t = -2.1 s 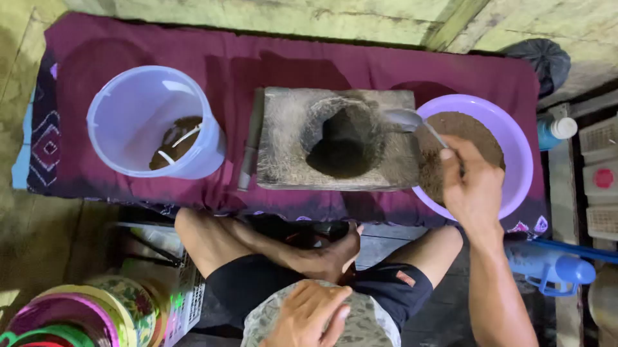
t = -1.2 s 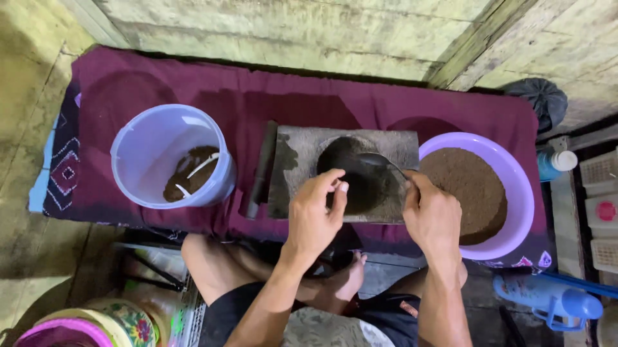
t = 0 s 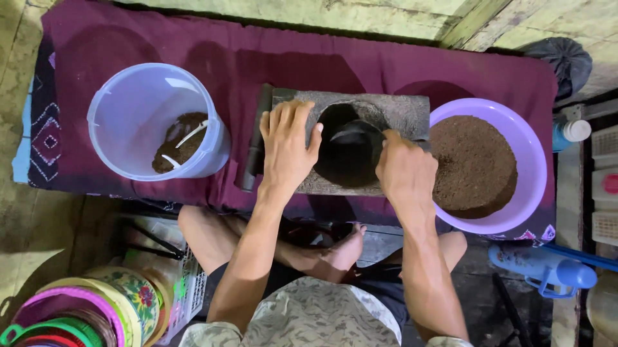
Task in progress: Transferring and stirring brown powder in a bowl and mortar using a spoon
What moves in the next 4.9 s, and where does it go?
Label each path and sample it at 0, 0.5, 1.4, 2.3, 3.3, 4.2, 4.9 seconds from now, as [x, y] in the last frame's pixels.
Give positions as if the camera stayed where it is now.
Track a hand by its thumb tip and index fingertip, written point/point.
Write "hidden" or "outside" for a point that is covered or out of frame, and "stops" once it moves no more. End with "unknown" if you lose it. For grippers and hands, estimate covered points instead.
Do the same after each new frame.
metal spoon: [370, 130] [363, 148] [364, 158] [354, 183] [389, 176] [492, 178] [508, 155]
left hand: [319, 124]/[312, 104] [312, 147]/[311, 109] [309, 153]/[310, 115] [308, 157]/[310, 117] [302, 144]/[309, 112] [446, 222]/[451, 196] [430, 203]/[446, 177]
right hand: [390, 146]/[386, 137] [384, 160]/[377, 154] [377, 171]/[377, 168] [379, 191]/[379, 197] [417, 183]/[410, 175] [495, 205]/[500, 197] [509, 189]/[514, 180]

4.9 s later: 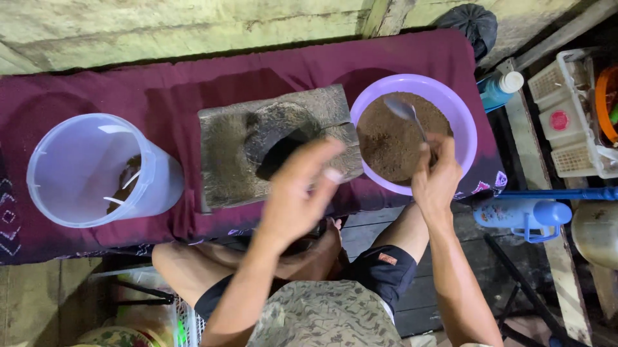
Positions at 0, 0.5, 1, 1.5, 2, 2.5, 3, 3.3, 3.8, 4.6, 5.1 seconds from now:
metal spoon: [414, 118] [290, 134] [299, 139] [295, 159] [277, 167] [277, 183] [286, 190] [294, 188] [290, 195] [307, 177] [313, 171]
left hand: [335, 174]/[342, 147] [243, 154]/[218, 127] [240, 171]/[219, 139] [241, 170]/[218, 140] stops
right hand: [425, 147]/[426, 138] [308, 147]/[302, 138] [322, 148]/[310, 139] [314, 160]/[309, 161] [290, 179]/[283, 172] [293, 188]/[276, 177] [303, 187]/[289, 188] [319, 187]/[298, 184] [322, 185]/[296, 185] [328, 161]/[319, 164] [333, 162]/[325, 164]

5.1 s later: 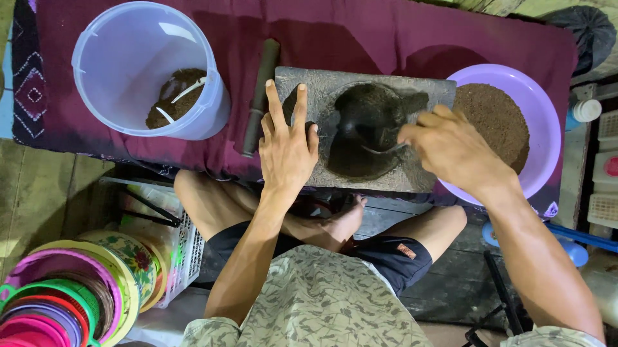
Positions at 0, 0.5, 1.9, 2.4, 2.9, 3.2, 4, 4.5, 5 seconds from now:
metal spoon: [389, 149] [374, 153] [346, 165] [366, 135] [360, 112] [358, 119] [383, 85] [350, 114] [355, 117]
left hand: [312, 127]/[301, 87] [313, 128]/[301, 87] [298, 131]/[300, 87] [300, 131]/[300, 88] [302, 126]/[300, 84] [305, 118]/[302, 79] [302, 126]/[301, 82] stops
right hand: [418, 147]/[405, 146] [404, 164]/[391, 156] [370, 168]/[364, 161] [394, 148]/[383, 140] [389, 133]/[379, 119] [371, 144]/[370, 120] [398, 106]/[390, 91] [363, 131]/[356, 120] [370, 130]/[364, 118]

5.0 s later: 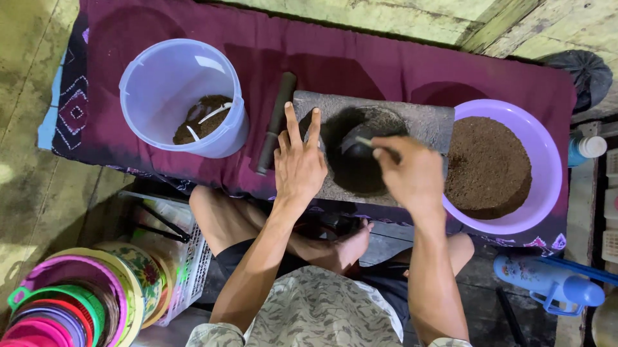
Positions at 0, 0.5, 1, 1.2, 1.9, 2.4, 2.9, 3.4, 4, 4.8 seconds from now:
metal spoon: [364, 142] [383, 127] [366, 138] [397, 121] [395, 96] [390, 140] [398, 123] [381, 119] [387, 135] [383, 127]
left hand: [313, 150]/[315, 110] [315, 150]/[315, 111] [316, 148]/[315, 112] [316, 145]/[314, 111] [324, 132]/[315, 98] stops
right hand: [378, 154]/[372, 143] [396, 136]/[389, 126] [380, 150]/[374, 140] [409, 141]/[402, 127] [428, 123]/[414, 103] [408, 148]/[407, 147] [421, 130]/[423, 133] [404, 109]/[405, 104] [388, 124]/[397, 124] [394, 123]/[393, 120]

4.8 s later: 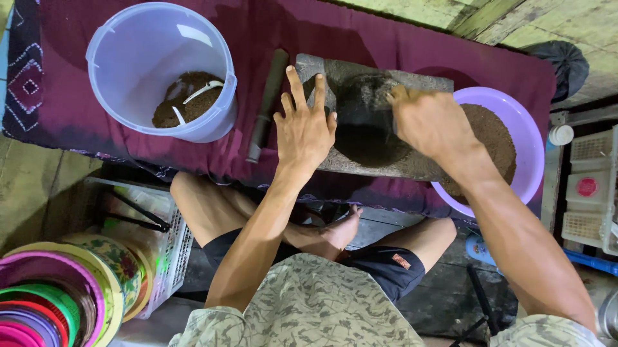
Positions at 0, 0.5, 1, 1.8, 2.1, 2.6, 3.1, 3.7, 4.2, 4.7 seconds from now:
metal spoon: [392, 112] [399, 96] [388, 90] [381, 93] [375, 97] [377, 105] [387, 105] [396, 111] [385, 118] [385, 126]
left hand: [332, 117]/[318, 77] [333, 115]/[319, 77] [333, 116]/[320, 78] [333, 115]/[320, 76] [334, 116]/[321, 79] [334, 116]/[320, 77] [334, 127]/[323, 85] [332, 128]/[323, 87] stops
right hand: [404, 108]/[403, 104] [415, 99]/[410, 83] [400, 108]/[398, 98] [394, 106]/[394, 100] [384, 113]/[386, 100] [380, 117]/[389, 109] [377, 127]/[390, 122] [385, 120]/[394, 137] [371, 128]/[375, 146] [372, 127]/[371, 144]

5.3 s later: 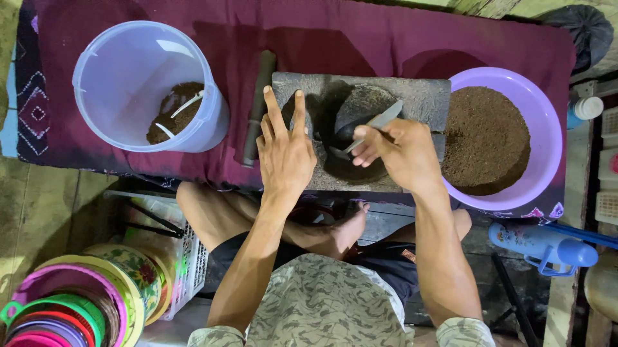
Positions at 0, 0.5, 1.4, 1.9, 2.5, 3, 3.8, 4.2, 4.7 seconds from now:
metal spoon: [367, 132] [356, 124] [360, 119] [375, 116] [381, 121] [371, 122] [356, 115] stops
right hand: [348, 133]/[361, 151] [345, 135]/[347, 147] [349, 128]/[345, 137] [366, 132]/[369, 147] [374, 135]/[377, 145] [378, 139]/[382, 133] [368, 127]/[370, 122] [374, 119]/[365, 112] [368, 124]/[358, 110]

